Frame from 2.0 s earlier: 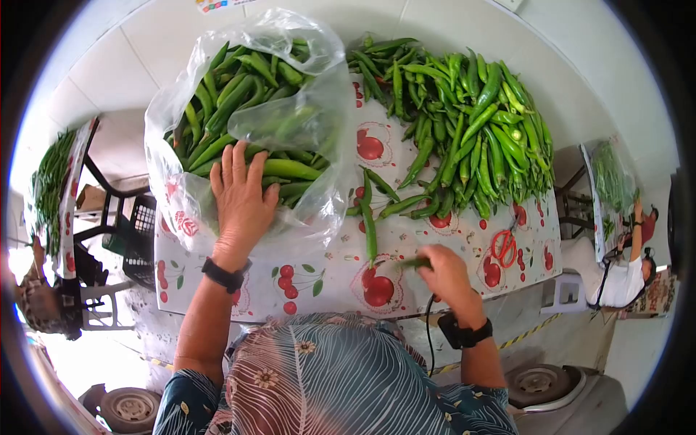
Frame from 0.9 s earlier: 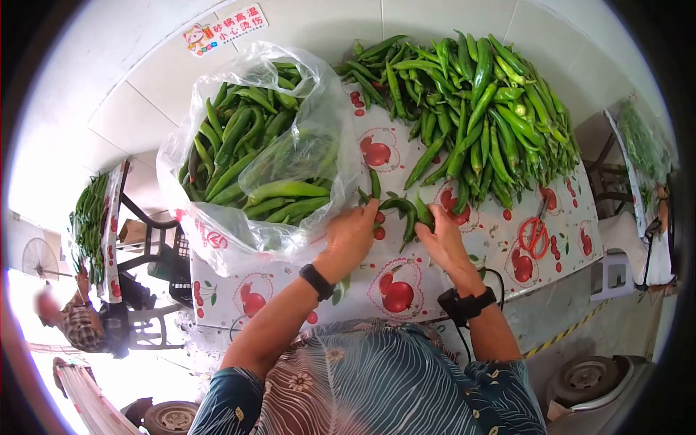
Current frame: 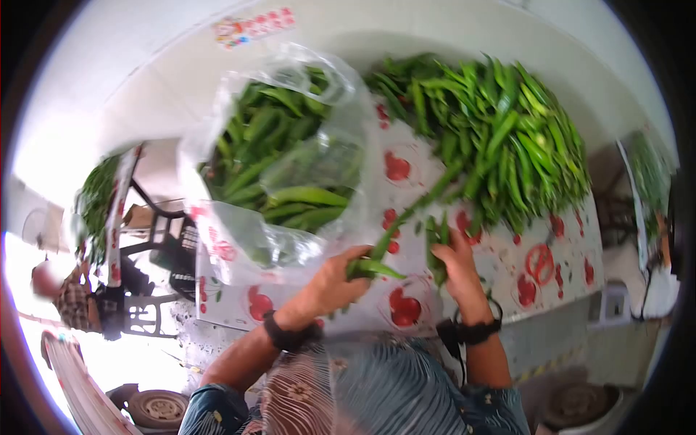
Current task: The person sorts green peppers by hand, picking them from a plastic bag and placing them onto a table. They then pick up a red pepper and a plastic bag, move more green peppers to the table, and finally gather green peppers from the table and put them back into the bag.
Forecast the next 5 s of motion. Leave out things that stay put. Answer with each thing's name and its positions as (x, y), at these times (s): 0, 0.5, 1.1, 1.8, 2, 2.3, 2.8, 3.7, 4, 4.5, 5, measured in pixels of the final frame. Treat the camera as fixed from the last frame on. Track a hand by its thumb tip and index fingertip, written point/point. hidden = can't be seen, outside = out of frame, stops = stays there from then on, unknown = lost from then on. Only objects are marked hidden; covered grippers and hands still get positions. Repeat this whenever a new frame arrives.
handful of curved green peppers: (437, 248) (423, 211) (262, 126) (230, 142) (221, 127) (225, 126) (228, 112) (231, 134) stops
handful of slender green peppers: (370, 268) (393, 225) (238, 112) (225, 125) (222, 119) (226, 117) (234, 108) hidden hidden hidden hidden
left hand: (367, 284)/(371, 250) (416, 244)/(420, 217) (252, 135)/(259, 125) (223, 156)/(213, 137) (220, 142)/(205, 123) (230, 142)/(214, 127) (233, 124)/(222, 116) (269, 199)/(260, 143) (270, 197)/(260, 144) (274, 193)/(262, 145) (273, 191)/(263, 145)
right hand: (435, 248)/(434, 229) (425, 220)/(419, 194) (422, 244)/(424, 227) (436, 263)/(435, 248) (434, 267)/(433, 250) (434, 267)/(432, 250) (435, 265)/(433, 249) (410, 202)/(408, 184) (398, 136)/(400, 113) (399, 110)/(393, 87) (389, 108)/(389, 92)

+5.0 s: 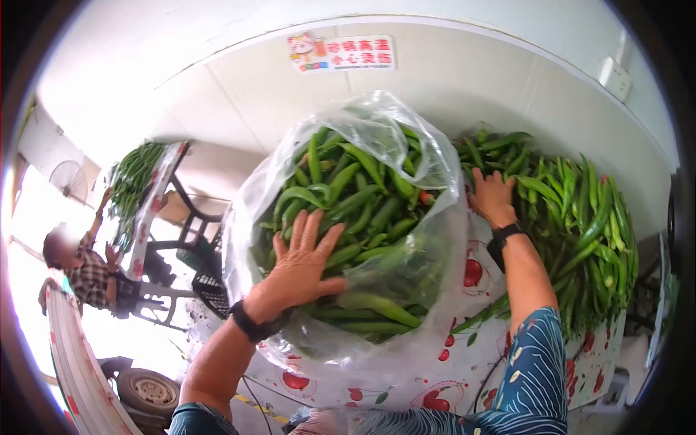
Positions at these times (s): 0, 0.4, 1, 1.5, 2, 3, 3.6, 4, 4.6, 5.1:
cluster of dark green peppers: (482, 174) (490, 180) (486, 215) (477, 256) (472, 284) (468, 297) (468, 316) stops
thick dark green pepper: hidden hidden hidden hidden hidden hidden hidden hidden (443, 141) (462, 171)
right hand: (475, 194)/(479, 175) (480, 212)/(479, 201) (465, 252)/(464, 241) (459, 307)/(460, 303) (457, 348)/(456, 342) (477, 260)/(478, 224) (473, 306)/(468, 279) (484, 190)/(486, 163) (448, 154)/(452, 142) (468, 182)/(472, 171)

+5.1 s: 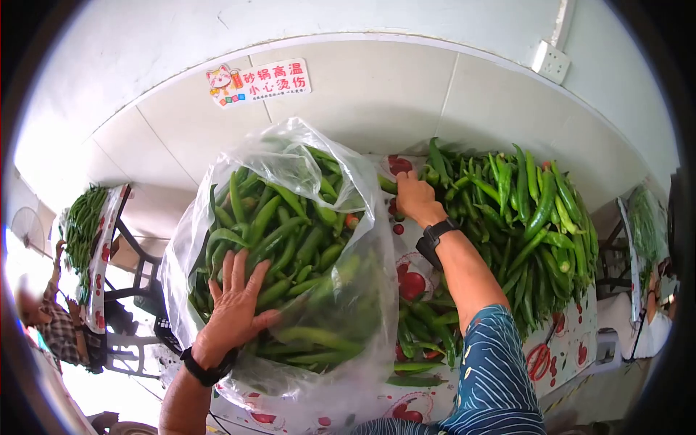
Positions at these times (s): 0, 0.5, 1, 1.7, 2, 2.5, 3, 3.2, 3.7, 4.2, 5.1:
thick dark green pepper: (389, 185) (412, 272) (420, 291) (420, 291) hidden hidden hidden hidden hidden hidden hidden
bunch of long green peppers: (435, 169) (435, 169) (417, 181) (404, 206) (415, 235) (437, 294) (447, 319) (448, 321) (452, 314) stops
left hand: (276, 320)/(261, 264) (279, 320)/(263, 263) (279, 320)/(262, 263) (278, 318)/(263, 263) (277, 316)/(264, 263) (277, 312)/(264, 262) (275, 310)/(263, 261) (277, 309)/(265, 261) stops
right hand: (398, 195)/(400, 184) (439, 275)/(424, 260) (409, 173)/(428, 146) (404, 227)/(405, 187) (418, 255)/(416, 214) (452, 318)/(447, 272) (461, 344)/(473, 305) (465, 353)/(479, 318) (492, 343)/(501, 324) (441, 427)/(440, 420) (392, 412)/(393, 394)

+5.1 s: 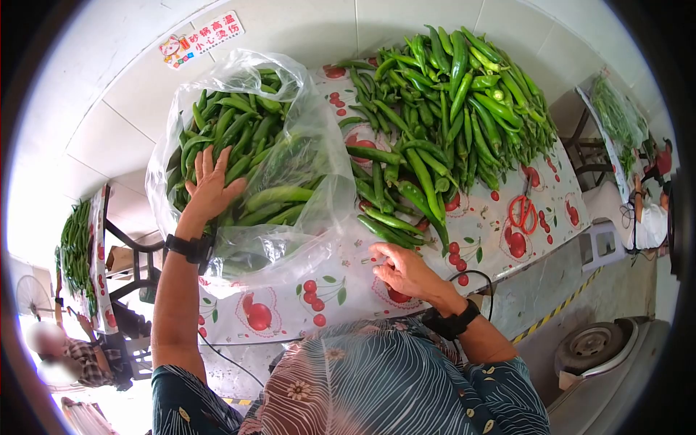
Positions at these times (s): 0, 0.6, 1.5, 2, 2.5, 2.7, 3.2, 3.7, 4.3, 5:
right hand: (377, 270)/(373, 251) (421, 272)/(418, 264) (466, 261)/(467, 255) (465, 261)/(467, 256) (463, 263)/(463, 258) stops

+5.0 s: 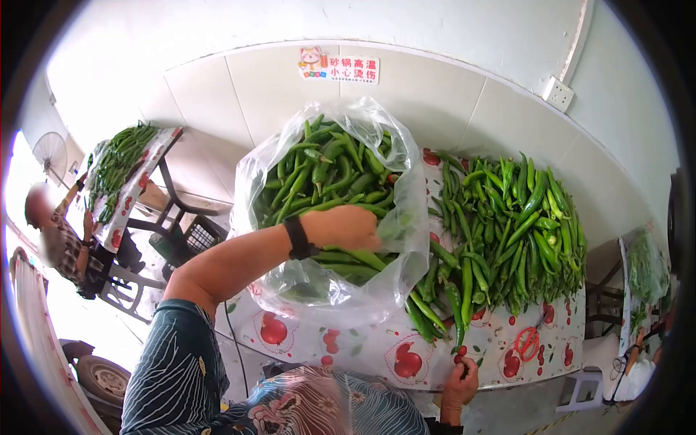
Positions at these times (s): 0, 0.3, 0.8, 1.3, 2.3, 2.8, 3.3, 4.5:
handful of bright green peppers: (424, 315) (424, 315) (424, 315) (424, 315) (424, 315) (424, 315) (418, 309) (439, 321)
left hand: (371, 243)/(360, 241) (323, 183)/(320, 169) (332, 154)/(316, 145) (298, 126)/(296, 108) (348, 357)/(367, 340) (348, 347)/(363, 326) (342, 330)/(352, 299) (338, 332)/(347, 310)
right hand: (461, 365)/(464, 360) (461, 366)/(463, 360) (461, 366)/(464, 360) (462, 365)/(464, 359) (461, 364)/(464, 359) (443, 348)/(446, 340) (419, 330)/(431, 306) (439, 337)/(450, 320)

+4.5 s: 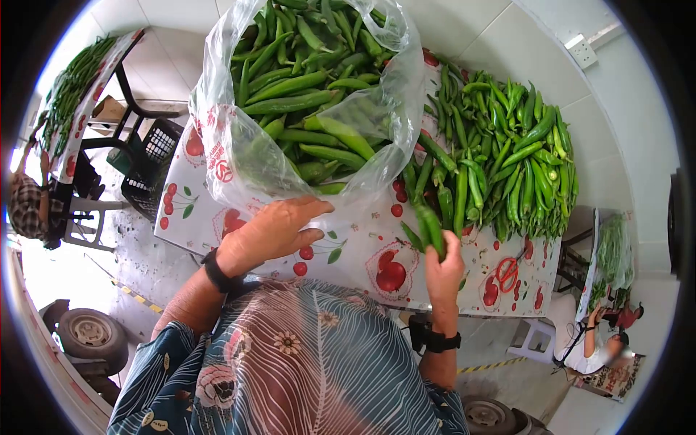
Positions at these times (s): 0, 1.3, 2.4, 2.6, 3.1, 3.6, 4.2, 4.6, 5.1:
clear plastic bag of peppers: (308, 103) (305, 87) (300, 84) (299, 85) (303, 85) (310, 87) (304, 85) (296, 85) (298, 83)
handful of bright green peppers: (427, 231) (450, 225) (303, 68) stops
long curved green pepper: (446, 207) (446, 207) (446, 207) (446, 207) (447, 208) (448, 216) (445, 228) (378, 69) (264, 61)
left hand: (317, 234)/(329, 207) (185, 128)/(195, 109) (173, 119)/(189, 107) (173, 112)/(185, 99) (174, 119)/(184, 100) (200, 129)/(207, 109) (194, 134)/(205, 123) (175, 123)/(195, 111) (172, 120)/(184, 99)
right hand: (430, 249)/(443, 231) (443, 231)/(455, 203) (459, 193)/(456, 185) (485, 226)/(486, 219) (452, 234)/(477, 219) (453, 245)/(469, 228) (477, 254)/(477, 241) (435, 117)/(439, 93) (426, 152)/(424, 142)

